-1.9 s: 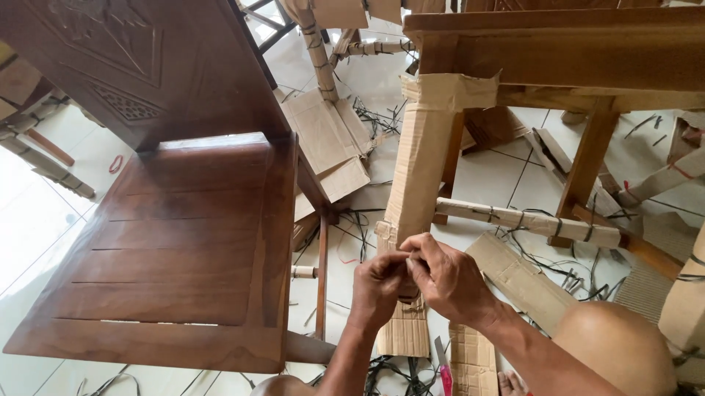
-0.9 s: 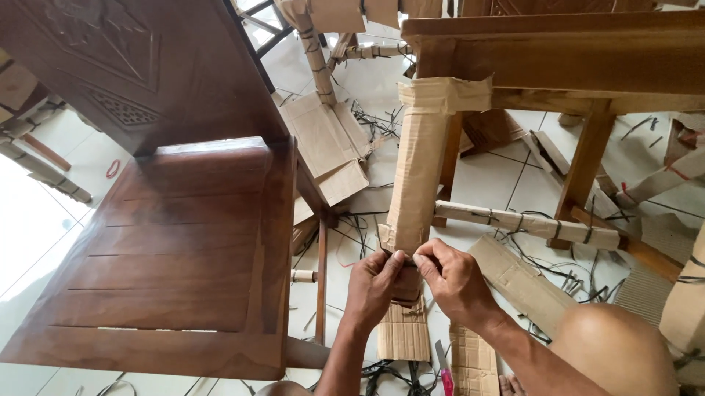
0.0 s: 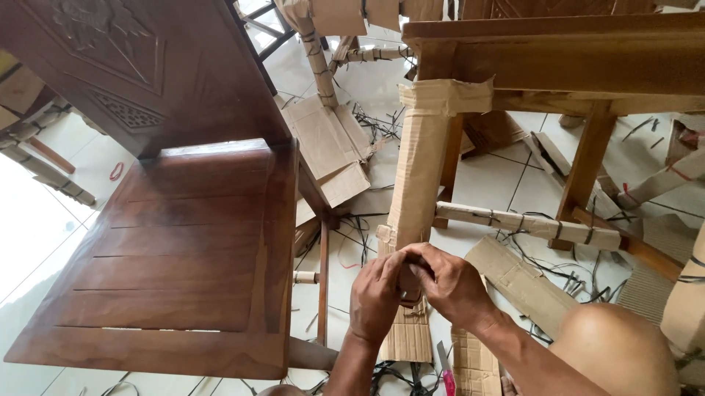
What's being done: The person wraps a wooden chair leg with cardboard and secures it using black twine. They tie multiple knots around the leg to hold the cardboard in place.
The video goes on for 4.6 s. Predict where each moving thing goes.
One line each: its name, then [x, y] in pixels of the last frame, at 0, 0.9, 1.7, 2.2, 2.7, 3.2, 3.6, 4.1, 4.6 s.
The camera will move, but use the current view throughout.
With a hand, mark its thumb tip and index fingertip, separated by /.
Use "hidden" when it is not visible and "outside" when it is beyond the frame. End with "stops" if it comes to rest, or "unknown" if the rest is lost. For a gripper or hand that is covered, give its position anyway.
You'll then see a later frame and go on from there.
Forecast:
black twine piece: [405, 257] [408, 256] [395, 264] [404, 269] [429, 276] [427, 278] [425, 270] [426, 278] [431, 271]
left hand: [407, 269]/[403, 250] [398, 265]/[397, 253] [383, 259]/[387, 270] [394, 265]/[394, 272] [414, 269]/[411, 280] [414, 265]/[418, 275] [420, 264]/[413, 282] [413, 261]/[416, 279] [430, 275]/[424, 286]
right hand: [412, 268]/[403, 251] [418, 255]/[421, 268] [420, 257]/[415, 277] [422, 271]/[420, 291] [447, 274]/[445, 262] [443, 275]/[443, 288] [426, 265]/[430, 273] [435, 278]/[455, 298] [455, 248]/[454, 267]

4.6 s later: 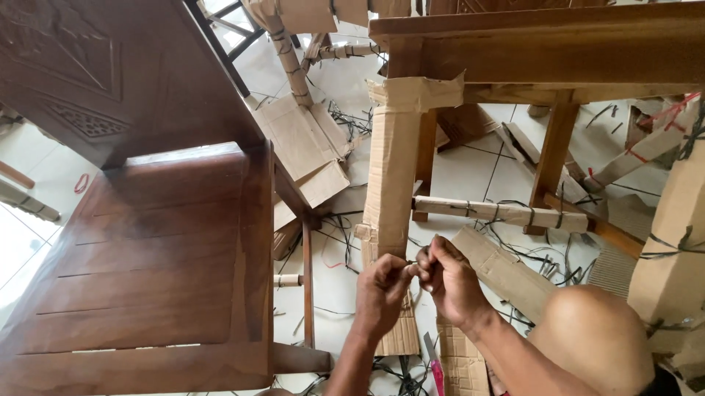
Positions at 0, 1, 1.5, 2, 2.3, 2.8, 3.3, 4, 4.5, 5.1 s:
black twine piece: [413, 265] [414, 270] [415, 266] [409, 266] [403, 258] [406, 261] [403, 259] [396, 253] [404, 250] [404, 250]
left hand: [412, 270]/[407, 281] [408, 257]/[398, 271] [408, 258]/[409, 265] [407, 261]/[409, 281] [403, 259]/[396, 276] [405, 255]/[404, 265] [404, 256]/[407, 272] [401, 257]/[393, 249] [397, 269]/[394, 240] [397, 269]/[396, 241]
right hand: [435, 241]/[435, 260] [424, 258]/[424, 280] [426, 273]/[425, 282] [435, 246]/[421, 242] [409, 261]/[405, 262] [415, 256]/[411, 264] [409, 259]/[410, 264] [405, 275]/[402, 256] [408, 267]/[414, 256] [407, 267]/[412, 258]

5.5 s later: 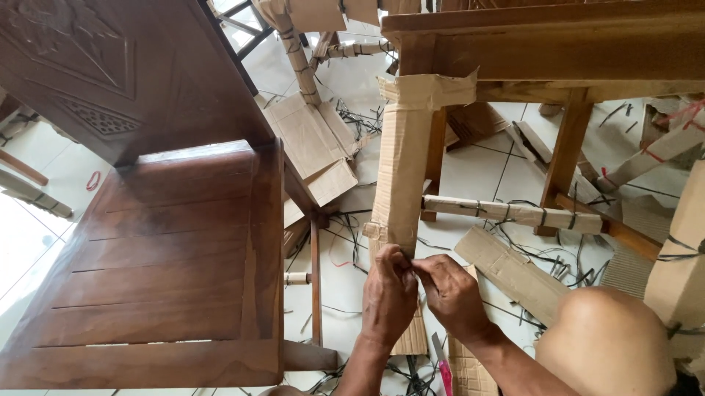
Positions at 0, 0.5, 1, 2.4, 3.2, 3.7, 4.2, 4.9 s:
black twine piece: hidden hidden hidden hidden hidden hidden [411, 365] [418, 339]
left hand: [401, 272]/[401, 257] [402, 271]/[399, 253] [401, 273]/[397, 254] [412, 269]/[410, 270] [404, 275]/[402, 277] [401, 274]/[389, 258] [371, 261]/[359, 245] [371, 258]/[363, 245]
right hand: [421, 273]/[413, 262] [416, 271]/[413, 259] [420, 272]/[414, 263] [416, 270]/[417, 273] [424, 271]/[419, 264] [425, 262]/[419, 263] [407, 350]/[408, 355] [417, 329]/[417, 334]

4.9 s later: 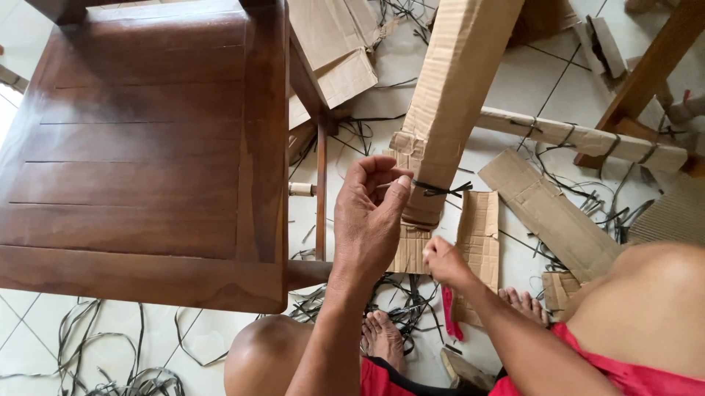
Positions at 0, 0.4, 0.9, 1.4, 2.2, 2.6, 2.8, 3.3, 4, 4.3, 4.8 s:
black twine piece: [427, 264] [486, 192] [572, 109] [515, 127] [497, 89] [490, 75] [465, 69] [518, 66] [509, 53] [504, 84] [490, 87]
left hand: [407, 180]/[396, 161] [431, 179]/[435, 155] [492, 138]/[497, 176] [517, 122]/[495, 157] [451, 47]/[456, 79] [410, 41]/[430, 55] [388, 53]/[407, 63] [502, 62]/[506, 58] [516, 65]/[501, 90] [493, 87]/[493, 96] [471, 77]/[483, 82]
right hand: [427, 254]/[427, 259] [496, 208]/[496, 207] [642, 100]/[633, 117] [526, 115]/[528, 159] [486, 83]/[458, 90] [501, 65]/[507, 89] [525, 72]/[521, 95] [515, 82]/[511, 105] [531, 57]/[507, 48] [514, 86]/[492, 51] [514, 88]/[516, 101]

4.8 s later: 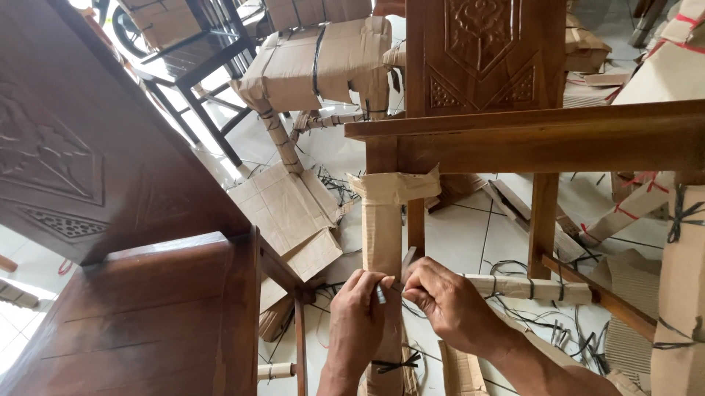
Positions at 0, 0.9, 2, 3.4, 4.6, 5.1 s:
black twine piece: [392, 290] [385, 277] [381, 275] [381, 295] [377, 293] [384, 292]
left hand: [379, 284]/[388, 286] [383, 276]/[389, 283] [377, 276]/[384, 282] [378, 317]/[376, 293] [357, 280]/[358, 277] [378, 297]/[379, 301]
right hand: [406, 291]/[411, 298] [388, 306]/[389, 272] [388, 285]/[385, 278] [387, 289]/[385, 296] [387, 294]/[388, 302] [391, 286]/[391, 297]

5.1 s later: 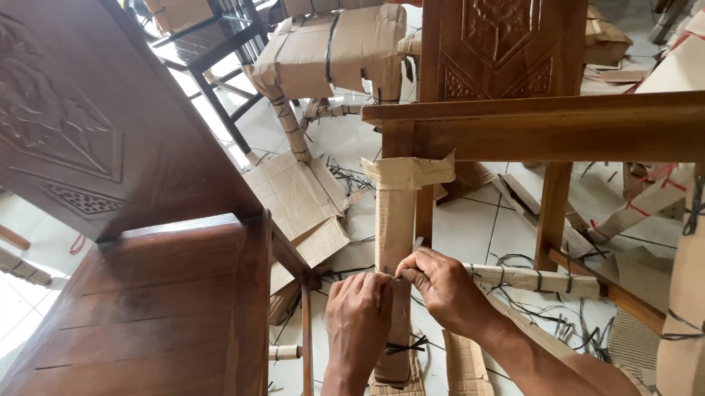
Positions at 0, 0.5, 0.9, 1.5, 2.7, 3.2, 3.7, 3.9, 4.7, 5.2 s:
black twine piece: [394, 276] [399, 272] [400, 275] [414, 263] [416, 272] [425, 265] [435, 268] [433, 265] [411, 256] [418, 260]
left hand: [389, 281]/[389, 285] [393, 279]/[384, 304] [410, 282]/[406, 304] [404, 267]/[415, 271] [395, 270]/[400, 284] [411, 260]/[417, 274] [431, 274]/[428, 267] [427, 269]/[429, 271] [419, 263]/[404, 253] [415, 273]/[400, 252]
right hand: [402, 270]/[402, 281] [424, 265]/[434, 274] [430, 267]/[421, 297] [420, 249]/[424, 268] [423, 263]/[427, 275] [435, 258]/[431, 271] [460, 267]/[458, 284] [464, 250]/[440, 253] [423, 267]/[418, 257] [420, 265]/[423, 257]

